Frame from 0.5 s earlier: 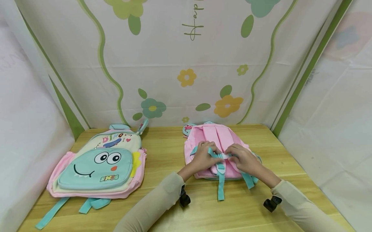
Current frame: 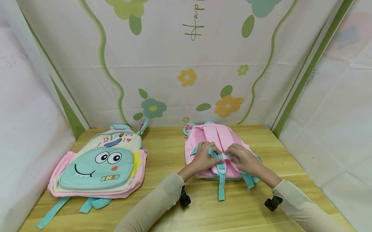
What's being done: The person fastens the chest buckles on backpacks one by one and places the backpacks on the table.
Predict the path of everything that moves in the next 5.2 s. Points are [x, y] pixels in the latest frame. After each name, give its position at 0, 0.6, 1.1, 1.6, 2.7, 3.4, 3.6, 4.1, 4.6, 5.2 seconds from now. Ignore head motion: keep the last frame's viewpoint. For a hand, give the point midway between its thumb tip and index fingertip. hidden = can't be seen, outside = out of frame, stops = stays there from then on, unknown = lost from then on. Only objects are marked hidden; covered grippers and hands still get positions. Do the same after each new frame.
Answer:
left hand: [224, 160] [224, 159] [223, 158] [217, 154] [186, 142] [143, 138] [128, 140] [103, 151] [86, 158] [76, 165]
right hand: [229, 158] [228, 159] [228, 160] [226, 159] [202, 146] [172, 142] [164, 142] [153, 147] [146, 156] [140, 164]

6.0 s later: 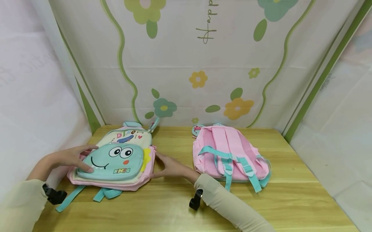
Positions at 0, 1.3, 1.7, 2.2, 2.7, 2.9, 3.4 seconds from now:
pink backpack with teal dinosaur face: [115, 160] [124, 160] [133, 159] [143, 157] [149, 155] [152, 152] [157, 148]
left hand: [92, 159] [99, 163] [106, 164] [117, 162] [124, 161] [127, 161] [136, 159]
right hand: [149, 164] [160, 163] [166, 158] [175, 149] [178, 140] [179, 136] [178, 127]

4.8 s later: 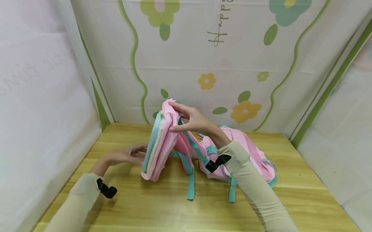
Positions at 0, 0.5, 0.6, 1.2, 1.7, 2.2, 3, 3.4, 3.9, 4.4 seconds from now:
pink backpack with teal dinosaur face: [163, 140] [159, 140] [158, 140] [153, 141] [150, 141] [147, 141] [140, 141] [138, 141] [135, 141] [132, 142]
left hand: [146, 155] [136, 136] [137, 132] [146, 113] [149, 118] [143, 117] [125, 118] [119, 119] [111, 120] [108, 121]
right hand: [169, 115] [164, 116] [163, 116] [156, 116] [152, 117] [152, 117] [156, 123] [162, 127] [163, 139] [158, 152]

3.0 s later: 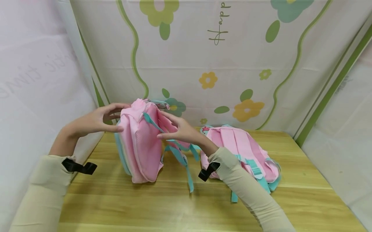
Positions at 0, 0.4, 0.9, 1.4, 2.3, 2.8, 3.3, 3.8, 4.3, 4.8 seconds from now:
pink backpack with teal dinosaur face: [141, 141] [139, 141] [136, 142] [133, 143] [131, 146] [132, 148] [134, 149] [138, 150] [145, 152] [150, 153]
left hand: [125, 118] [120, 120] [112, 121] [109, 122] [104, 129] [103, 133] [104, 136] [107, 138] [111, 151] [116, 156]
right hand: [157, 123] [163, 128] [165, 139] [159, 153] [157, 162] [159, 163] [163, 163] [167, 162] [173, 161] [177, 161]

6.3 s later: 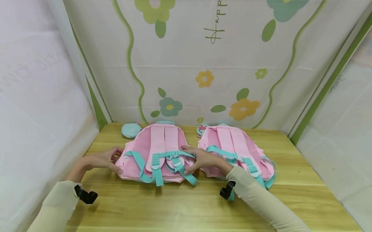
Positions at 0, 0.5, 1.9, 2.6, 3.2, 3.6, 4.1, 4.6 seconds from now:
left hand: [122, 163] [123, 153] [166, 153] [167, 158] stops

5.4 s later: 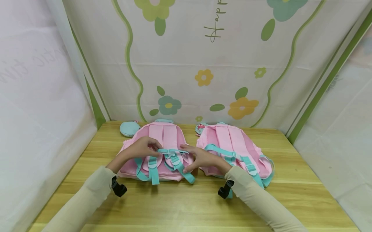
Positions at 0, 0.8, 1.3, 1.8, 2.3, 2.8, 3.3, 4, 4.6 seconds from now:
left hand: [160, 155] [155, 151] stops

